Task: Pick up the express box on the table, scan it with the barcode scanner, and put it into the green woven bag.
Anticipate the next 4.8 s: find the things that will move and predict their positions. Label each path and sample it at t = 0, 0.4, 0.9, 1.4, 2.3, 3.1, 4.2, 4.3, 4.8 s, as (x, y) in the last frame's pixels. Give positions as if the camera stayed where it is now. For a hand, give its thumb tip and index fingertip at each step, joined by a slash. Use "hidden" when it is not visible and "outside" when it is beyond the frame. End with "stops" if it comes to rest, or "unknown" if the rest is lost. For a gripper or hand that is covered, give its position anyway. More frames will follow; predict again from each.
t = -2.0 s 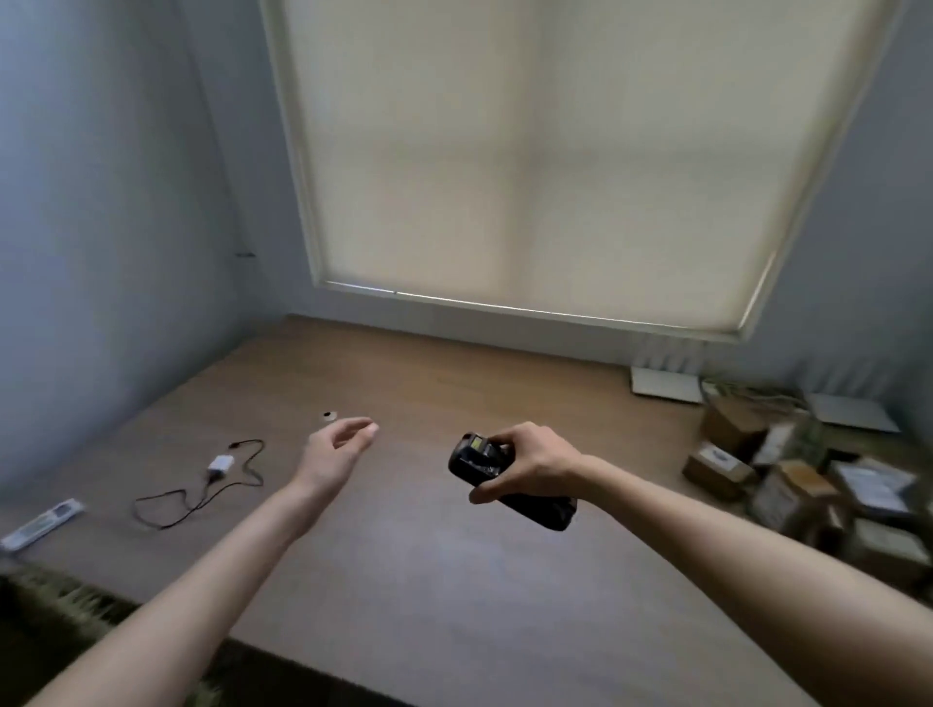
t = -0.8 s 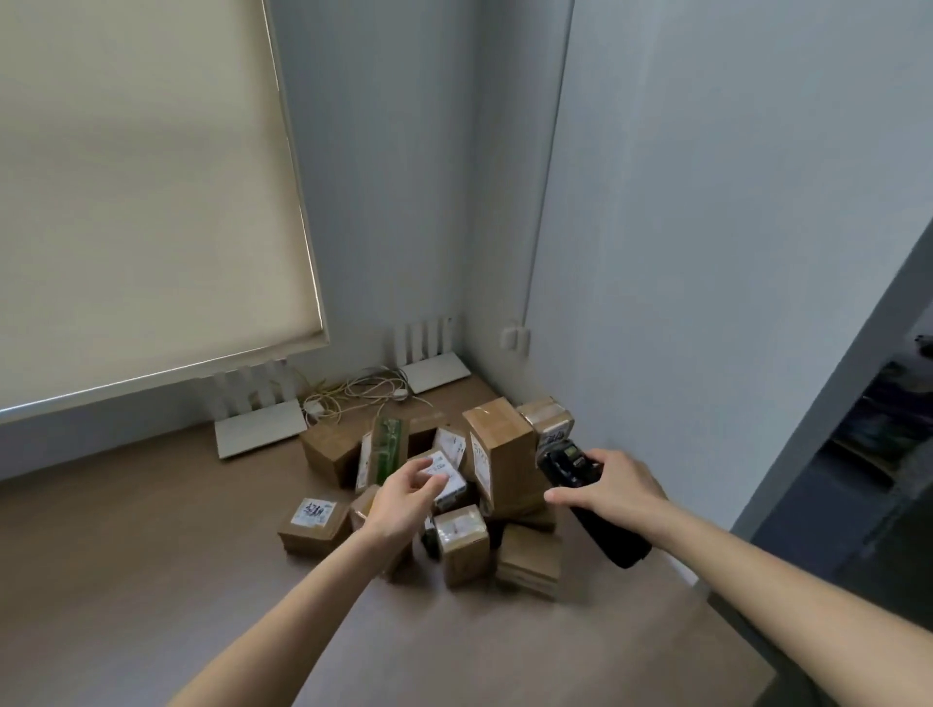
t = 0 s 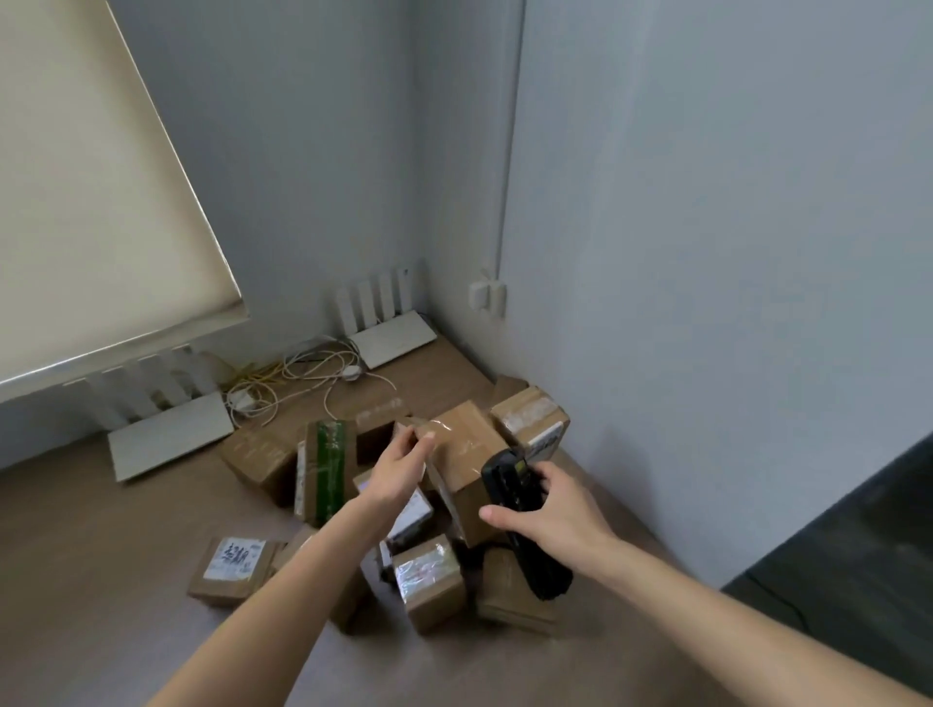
black handheld barcode scanner: (525, 523) (503, 532) (501, 527) (538, 547) outside hidden hidden hidden hidden
large cardboard box marked 5288: (469, 469) (464, 470) (423, 513) (410, 524) outside hidden hidden hidden hidden
left hand: (432, 433)/(424, 426) (425, 455)/(432, 445) (388, 476)/(374, 432) (332, 511)/(314, 418) unknown
right hand: (480, 513)/(515, 467) (459, 521)/(491, 475) (450, 514)/(474, 467) (469, 519)/(474, 450) outside unknown

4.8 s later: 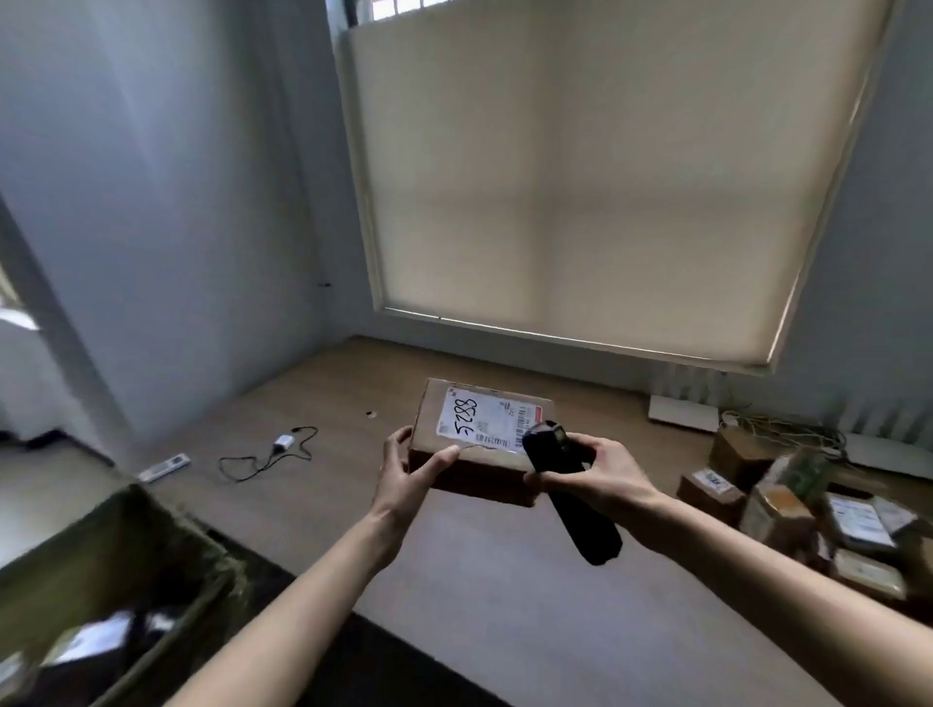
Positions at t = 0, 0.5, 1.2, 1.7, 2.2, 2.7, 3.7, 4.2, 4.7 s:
black handheld barcode scanner: (571, 493) (243, 537) (81, 621) (140, 611) (182, 566) (469, 477) outside outside outside
large cardboard box marked 5288: (481, 442) (74, 551) outside outside outside hidden hidden hidden hidden
left hand: (456, 444)/(418, 427) (46, 571)/(7, 540) outside outside (40, 596)/(41, 581) (351, 431)/(349, 414) outside outside outside
right hand: (532, 484)/(540, 448) (192, 543)/(206, 502) (11, 641)/(69, 591) (86, 622)/(135, 579) (132, 575)/(171, 534) (425, 467)/(455, 440) outside outside outside

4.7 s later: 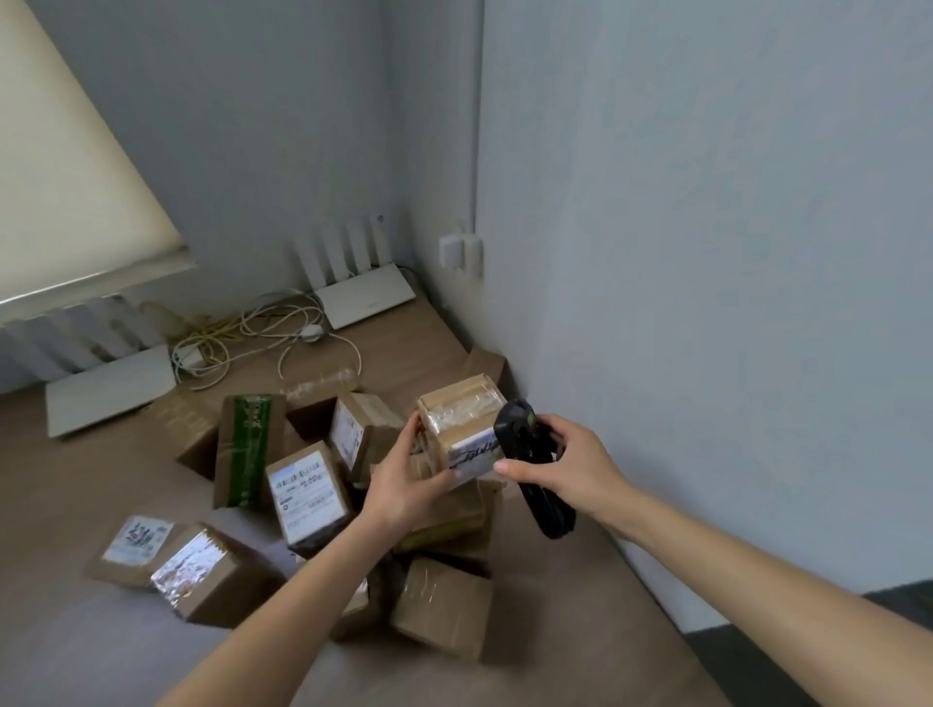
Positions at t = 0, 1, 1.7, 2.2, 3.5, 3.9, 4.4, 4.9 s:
black handheld barcode scanner: (535, 469) outside hidden hidden hidden hidden hidden hidden
taped cardboard box with black handwriting on its label: (465, 427) outside hidden hidden hidden hidden hidden hidden
left hand: (464, 474)/(415, 411) outside/(138, 606) unknown
right hand: (496, 470)/(516, 426) outside/(275, 604) unknown

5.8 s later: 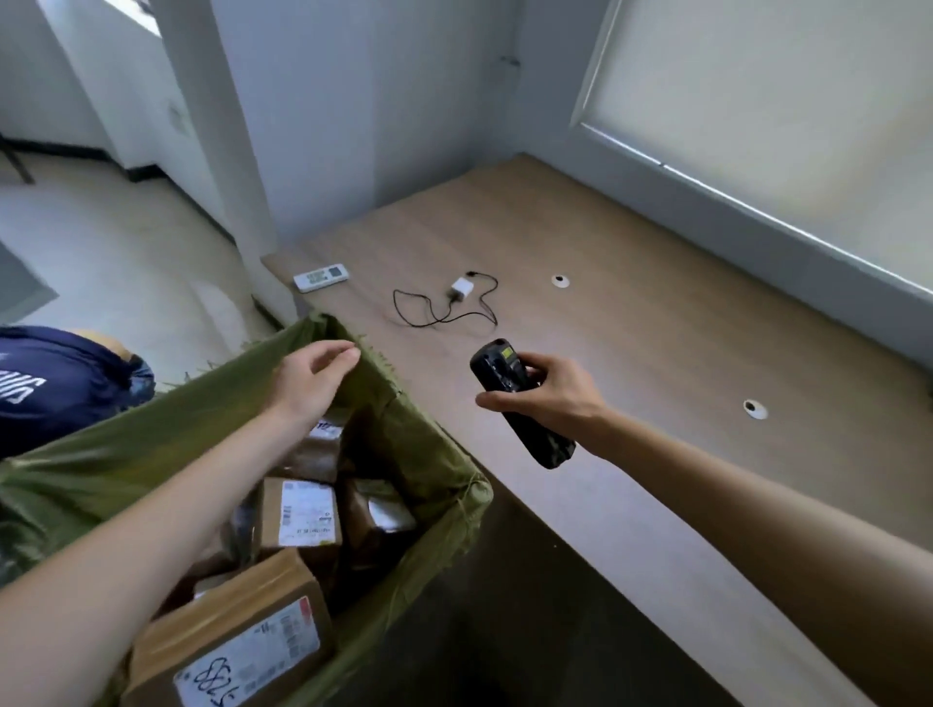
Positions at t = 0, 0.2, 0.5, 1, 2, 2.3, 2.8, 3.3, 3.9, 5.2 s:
black handheld barcode scanner: (522, 404) (668, 395) outside hidden outside outside outside outside outside hidden
left hand: (355, 353)/(356, 346) (496, 307)/(490, 296) (913, 338)/(872, 306) outside outside outside outside outside outside unknown
right hand: (478, 398)/(493, 372) (619, 377)/(630, 344) outside unknown

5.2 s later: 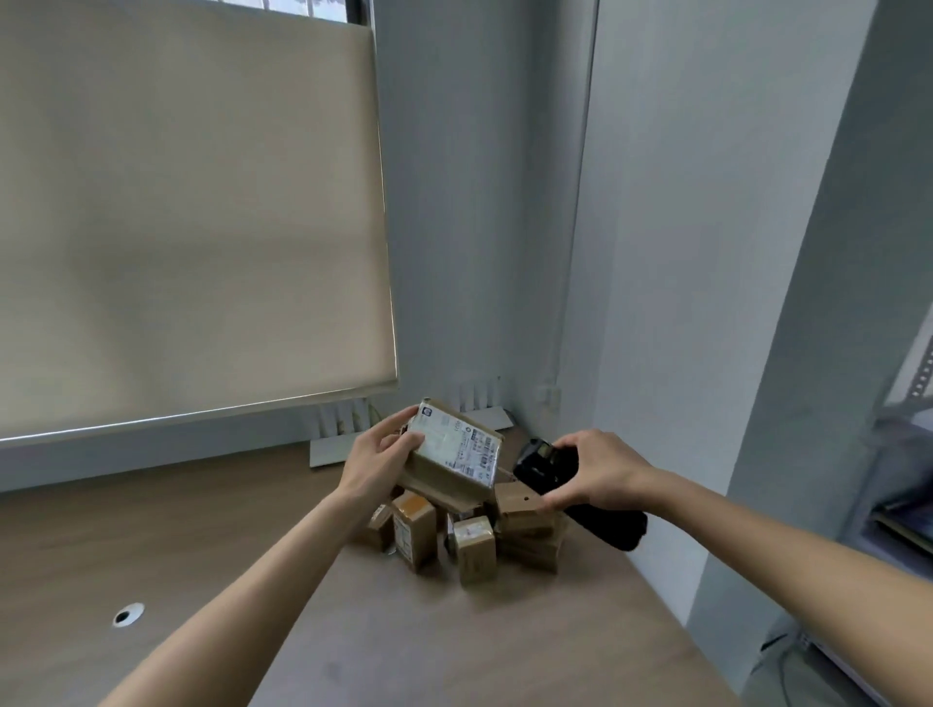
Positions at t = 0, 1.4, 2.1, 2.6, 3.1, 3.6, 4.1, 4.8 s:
black handheld barcode scanner: (580, 496) (504, 517) outside hidden hidden hidden hidden outside
flat cardboard box with white label: (449, 456) (330, 512) outside hidden hidden hidden hidden hidden
left hand: (422, 430)/(422, 402) (284, 500)/(283, 458) outside unknown
right hand: (534, 510)/(546, 473) (455, 547)/(464, 495) outside unknown

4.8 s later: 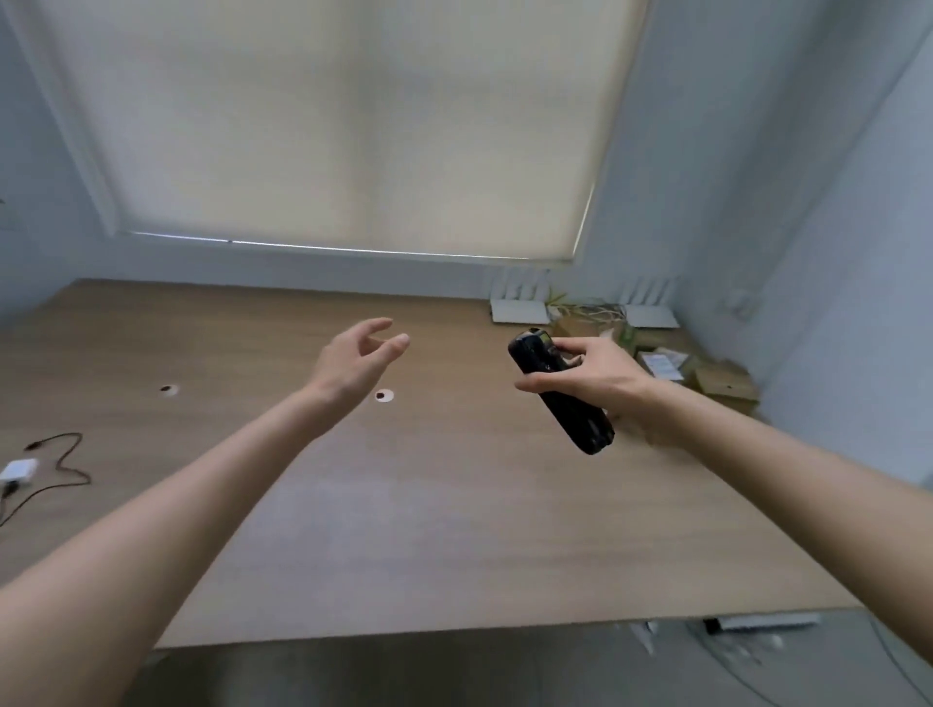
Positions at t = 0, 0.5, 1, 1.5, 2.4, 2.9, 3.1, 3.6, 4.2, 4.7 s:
black handheld barcode scanner: (561, 392) (809, 385) (798, 366) (761, 378) (702, 414) (719, 415) (736, 402) (807, 359) (849, 364) (851, 365)
small cardboard box with clear tape marked 5288: (669, 416) (669, 416) (669, 416) (669, 416) (665, 414) (676, 409) (687, 385) (715, 316) (729, 308) (724, 314)
left hand: (405, 337)/(395, 325) (647, 326)/(628, 320) (678, 314)/(665, 313) (668, 334)/(656, 335) (660, 394)/(650, 395) (669, 397)/(656, 393) (680, 384)/(673, 369) (716, 316)/(707, 297) (731, 307)/(724, 283) (726, 313)/(716, 290)
right hand: (517, 381)/(529, 347) (766, 358)/(777, 346) (761, 345)/(777, 344) (729, 360)/(744, 360) (684, 401)/(691, 400) (700, 394)/(704, 394) (715, 384)/(720, 379) (771, 358)/(769, 344) (816, 371)/(811, 338) (816, 375)/(815, 349)

